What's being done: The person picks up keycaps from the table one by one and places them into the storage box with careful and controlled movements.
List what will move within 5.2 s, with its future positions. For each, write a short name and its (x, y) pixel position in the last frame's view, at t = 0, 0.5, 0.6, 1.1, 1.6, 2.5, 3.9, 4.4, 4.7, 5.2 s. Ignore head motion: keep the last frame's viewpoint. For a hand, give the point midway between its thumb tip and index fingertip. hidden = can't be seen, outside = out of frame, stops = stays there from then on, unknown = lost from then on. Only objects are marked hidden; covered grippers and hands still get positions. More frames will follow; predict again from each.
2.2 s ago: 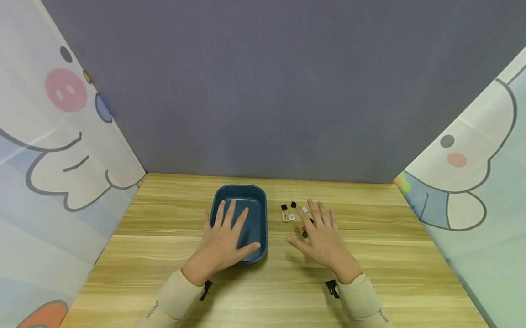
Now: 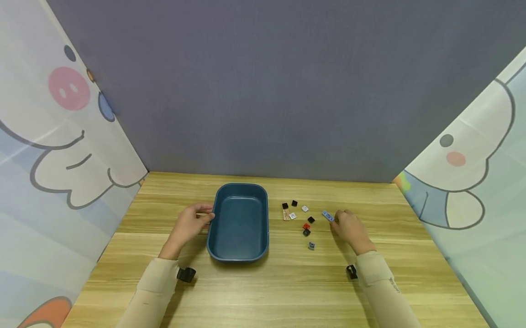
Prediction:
long blue keycap: (328, 216) (327, 216) (327, 216) (320, 210) (306, 204) (265, 201) (245, 220) stops
right hand: (337, 228) (337, 225) (337, 224) (329, 216) (314, 211) (273, 206) (291, 203) (294, 210) (291, 216) (289, 217)

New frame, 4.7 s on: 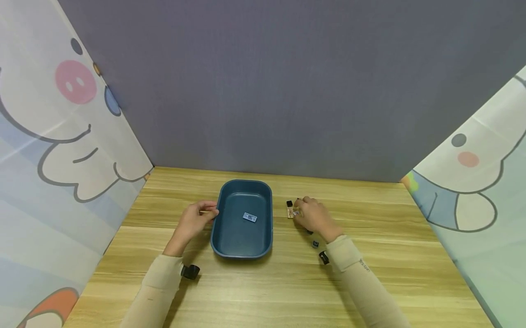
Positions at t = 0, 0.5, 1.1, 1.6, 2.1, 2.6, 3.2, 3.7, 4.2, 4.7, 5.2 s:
long orange keycap: (290, 212) (290, 212) (290, 212) (287, 208) (276, 202) (266, 201) (252, 211) stops
right hand: (295, 214) (293, 215) (291, 215) (289, 211) (277, 205) (266, 206) (275, 204) (294, 206) (299, 211) (299, 216) (299, 217)

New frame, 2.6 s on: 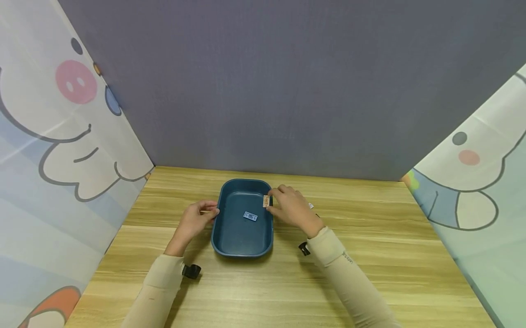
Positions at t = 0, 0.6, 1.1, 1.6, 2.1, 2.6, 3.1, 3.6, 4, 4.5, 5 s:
long orange keycap: (266, 200) (252, 210) stops
small white keycap: (297, 213) (297, 213) (297, 213) (297, 213) (297, 213) (297, 212) (296, 212) (291, 206) (283, 203) (271, 203) (260, 222)
right hand: (267, 205) (276, 203) (294, 205) (300, 210) (299, 215) (299, 216) (299, 214) (293, 208) (284, 207) (272, 207) (267, 209)

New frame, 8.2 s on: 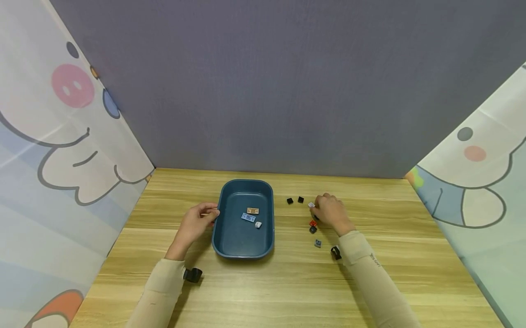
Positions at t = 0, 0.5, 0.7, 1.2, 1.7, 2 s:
small white keycap: (311, 205) (310, 203) (307, 201) (295, 197) (279, 199) (270, 202)
right hand: (315, 211) (313, 209) (310, 206) (298, 202) (281, 202) (272, 205)

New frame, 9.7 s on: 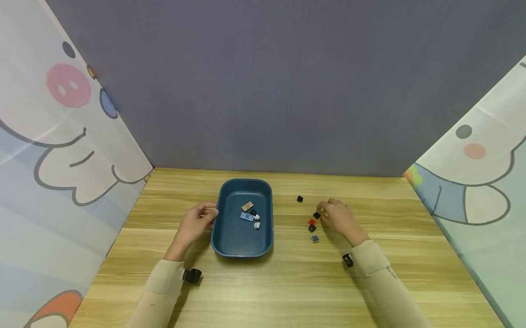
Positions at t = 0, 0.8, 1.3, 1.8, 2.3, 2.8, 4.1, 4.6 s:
small black keycap: (316, 215) (316, 215) (311, 210) (295, 204) (276, 206) (266, 212) (256, 225) (256, 225)
right hand: (322, 217) (320, 217) (314, 214) (297, 209) (278, 210) (266, 216) (309, 215) (313, 223)

